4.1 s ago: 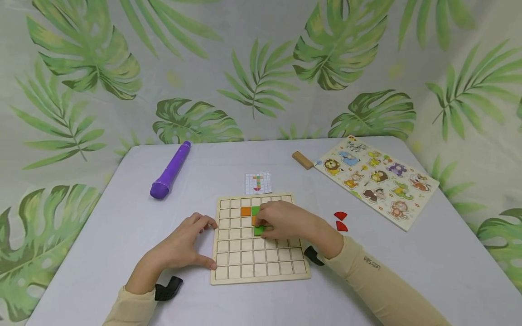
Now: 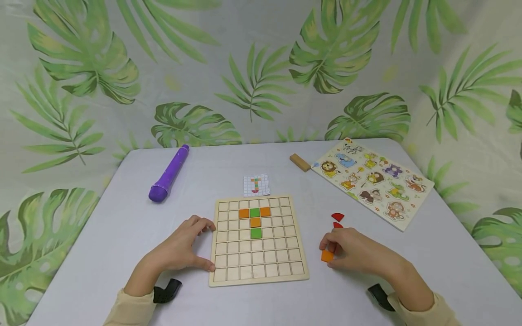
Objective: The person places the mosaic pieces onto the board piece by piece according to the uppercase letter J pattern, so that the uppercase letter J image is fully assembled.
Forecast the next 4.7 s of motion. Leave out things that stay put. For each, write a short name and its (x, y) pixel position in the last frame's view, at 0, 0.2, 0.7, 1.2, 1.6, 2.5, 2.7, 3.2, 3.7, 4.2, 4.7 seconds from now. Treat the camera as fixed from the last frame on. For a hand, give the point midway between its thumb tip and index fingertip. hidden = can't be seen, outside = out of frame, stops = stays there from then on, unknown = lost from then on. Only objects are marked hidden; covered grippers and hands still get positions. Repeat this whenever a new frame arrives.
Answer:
orange square tile: (327, 256) (327, 255) (325, 254) (319, 250) (307, 245) (277, 240) (272, 241) (261, 244) (258, 248) stops
right hand: (327, 258) (327, 257) (325, 256) (320, 252) (309, 246) (280, 243) (274, 242) (264, 246) stops

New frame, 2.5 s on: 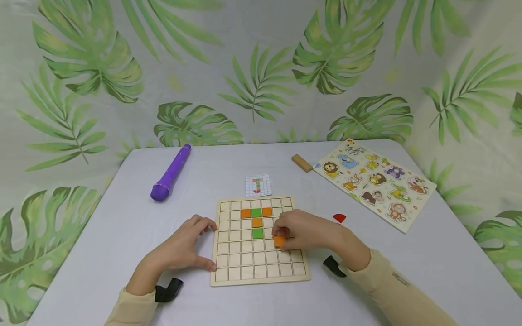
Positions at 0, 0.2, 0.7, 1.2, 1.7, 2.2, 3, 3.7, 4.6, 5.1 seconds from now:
orange square tile: (279, 241) (273, 241) (262, 245) stops
right hand: (282, 243) (276, 243) (266, 246) (265, 251) (264, 249) (264, 249) (263, 249) (265, 248) (325, 234) (344, 235)

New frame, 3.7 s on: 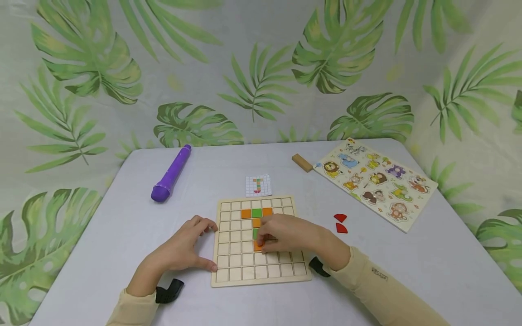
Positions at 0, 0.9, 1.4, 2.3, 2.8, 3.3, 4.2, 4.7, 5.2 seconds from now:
red quarter-circle tile: (341, 228) (341, 228) (341, 228) (337, 231) (335, 234) (329, 239) (314, 238) (289, 244) (269, 253)
right hand: (266, 248) (326, 234) (345, 234) (340, 229) (338, 232) (331, 237) (318, 239) (294, 246) (275, 252)

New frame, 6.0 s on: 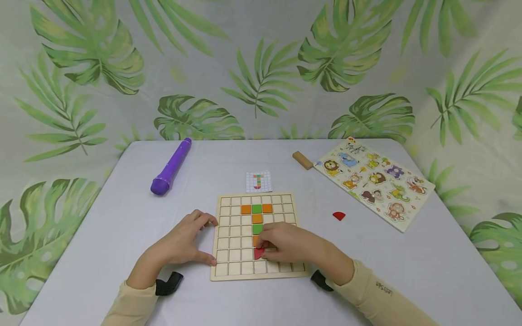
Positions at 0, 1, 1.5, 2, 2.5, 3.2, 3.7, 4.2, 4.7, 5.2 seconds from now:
red quarter-circle tile: (339, 216) (339, 216) (339, 216) (339, 216) (339, 215) (337, 215) (335, 216) (333, 216) (330, 215) (306, 215)
right hand: (265, 251) (267, 247) (307, 218) (336, 208) (338, 214) (336, 215) (334, 216) (331, 217) (330, 217) (307, 218)

